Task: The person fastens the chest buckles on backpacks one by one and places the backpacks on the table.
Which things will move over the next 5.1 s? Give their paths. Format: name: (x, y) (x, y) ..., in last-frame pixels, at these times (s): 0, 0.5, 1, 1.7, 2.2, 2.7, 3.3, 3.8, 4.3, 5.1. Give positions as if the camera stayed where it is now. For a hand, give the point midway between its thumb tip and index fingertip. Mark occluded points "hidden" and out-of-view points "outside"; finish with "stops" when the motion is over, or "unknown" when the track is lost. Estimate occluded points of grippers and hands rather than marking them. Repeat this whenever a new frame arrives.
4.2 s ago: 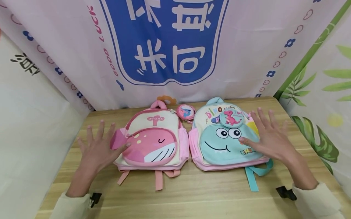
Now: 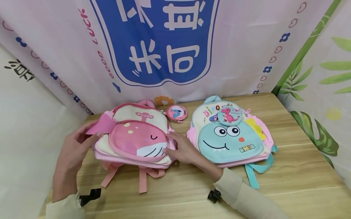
pink whale backpack: (134, 134) (133, 132) (131, 131) (127, 129) (128, 129) (130, 129) (135, 130) (141, 131) (150, 130) (159, 129)
left hand: (96, 127) (94, 119) (95, 114) (101, 109) (106, 106) (114, 105) (120, 107) (130, 109) (144, 111) (151, 116)
right hand: (160, 142) (157, 142) (155, 142) (148, 144) (145, 146) (146, 147) (153, 142) (154, 117) (154, 107) (163, 106)

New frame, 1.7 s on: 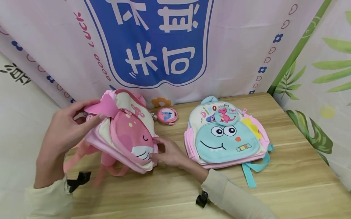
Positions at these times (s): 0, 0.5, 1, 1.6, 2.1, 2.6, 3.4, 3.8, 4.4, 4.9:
pink whale backpack: (124, 131) (124, 130) (127, 130) (132, 131) (138, 131) (147, 131) (156, 130) (161, 129) (164, 130) (163, 132)
left hand: (97, 110) (103, 107) (110, 106) (116, 109) (126, 110) (140, 112) (147, 117) (136, 119) (126, 133) (127, 144)
right hand: (146, 146) (143, 148) (143, 149) (150, 144) (151, 118) (151, 108) (159, 107) (166, 104) (178, 109) (181, 112)

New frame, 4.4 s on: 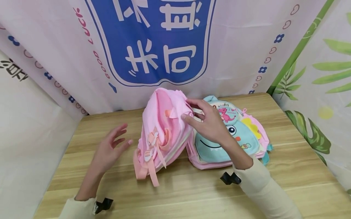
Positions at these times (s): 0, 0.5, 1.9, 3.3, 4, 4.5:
pink whale backpack: (165, 130) (164, 131) (148, 139) (144, 141) stops
left hand: (126, 132) (127, 143) (115, 146) (113, 148) stops
right hand: (179, 108) (182, 111) (173, 137) (172, 146) stops

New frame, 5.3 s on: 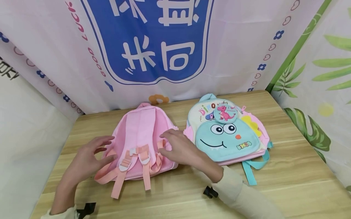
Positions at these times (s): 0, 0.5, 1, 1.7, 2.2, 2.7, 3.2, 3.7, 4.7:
left hand: (112, 148) (115, 148) (118, 144) (120, 145) (121, 146) (124, 148) (137, 150) (152, 154) (141, 152)
right hand: (155, 143) (138, 147) (130, 150) (133, 152) (139, 149) (148, 140) (155, 137) stops

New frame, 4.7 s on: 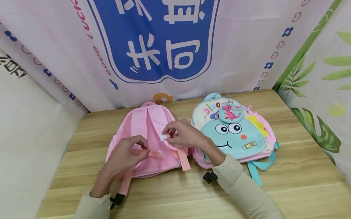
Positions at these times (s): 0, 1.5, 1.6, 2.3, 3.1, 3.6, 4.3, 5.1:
left hand: (145, 151) (153, 154) (147, 152) (125, 147) (128, 143) (132, 136) (136, 141) (139, 142)
right hand: (160, 137) (160, 138) (160, 138) (160, 140) (154, 144) (147, 142) (150, 138) (150, 140)

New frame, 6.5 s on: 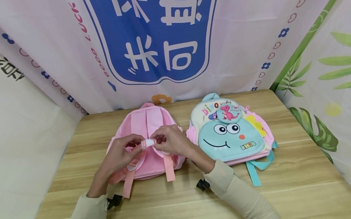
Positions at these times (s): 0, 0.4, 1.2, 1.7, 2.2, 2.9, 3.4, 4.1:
left hand: (140, 145) (142, 148) (141, 151) (140, 152) (140, 152) (139, 151) (148, 138) (175, 125)
right hand: (148, 142) (148, 144) (149, 148) (148, 150) (148, 151) (148, 148) (165, 137) (201, 123)

